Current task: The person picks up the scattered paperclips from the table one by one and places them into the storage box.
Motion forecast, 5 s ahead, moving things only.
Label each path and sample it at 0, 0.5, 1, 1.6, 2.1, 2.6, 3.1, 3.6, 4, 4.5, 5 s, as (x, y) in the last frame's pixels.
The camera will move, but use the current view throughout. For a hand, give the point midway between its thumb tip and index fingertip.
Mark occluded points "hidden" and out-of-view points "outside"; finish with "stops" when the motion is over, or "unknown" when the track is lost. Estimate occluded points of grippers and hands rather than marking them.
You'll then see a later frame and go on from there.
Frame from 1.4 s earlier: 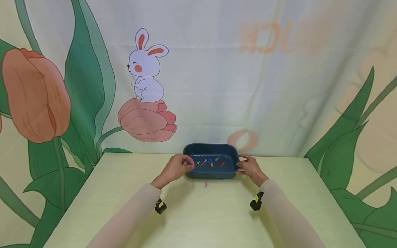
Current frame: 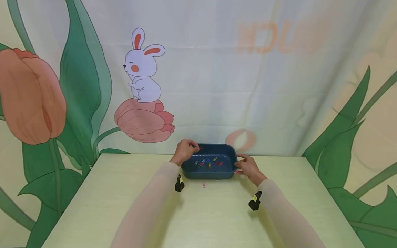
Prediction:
left hand: (195, 146) (198, 146) (198, 146) (198, 157) (199, 169) (199, 177) (200, 179) (200, 183) (199, 182) (199, 183) (199, 177)

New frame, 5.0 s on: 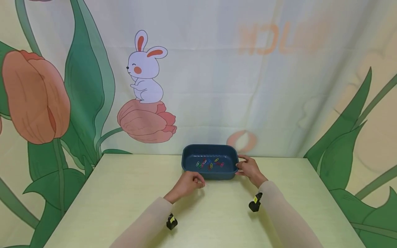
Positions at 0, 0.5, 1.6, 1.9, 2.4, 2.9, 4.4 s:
pink paperclip: (204, 186) (204, 169) (208, 150) (206, 150) (205, 162) stops
left hand: (200, 177) (198, 165) (202, 148) (200, 146) (200, 144) (202, 147) (202, 179)

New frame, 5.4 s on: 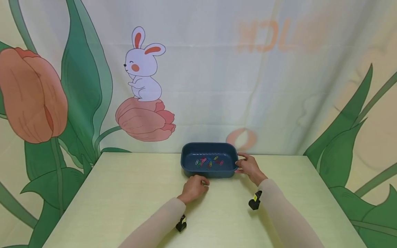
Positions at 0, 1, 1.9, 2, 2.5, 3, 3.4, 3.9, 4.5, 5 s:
white paperclip: hidden (210, 190) (205, 165) (205, 161) (205, 152) (207, 150) (203, 162) stops
left hand: (203, 179) (201, 182) (198, 160) (198, 158) (199, 150) (201, 147) (201, 146) (202, 149) (206, 165) (210, 175)

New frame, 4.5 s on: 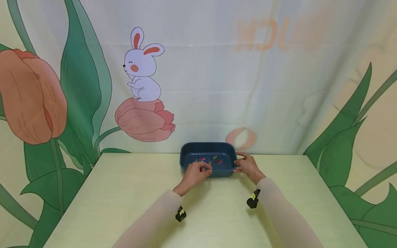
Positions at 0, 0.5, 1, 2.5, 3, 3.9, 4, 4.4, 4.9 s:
white paperclip: hidden hidden hidden (224, 191) (224, 195) (219, 188) (219, 184) (213, 171) (204, 157)
left hand: (206, 165) (210, 175) (212, 175) (215, 182) (215, 186) (211, 179) (210, 177) (203, 167) (196, 154)

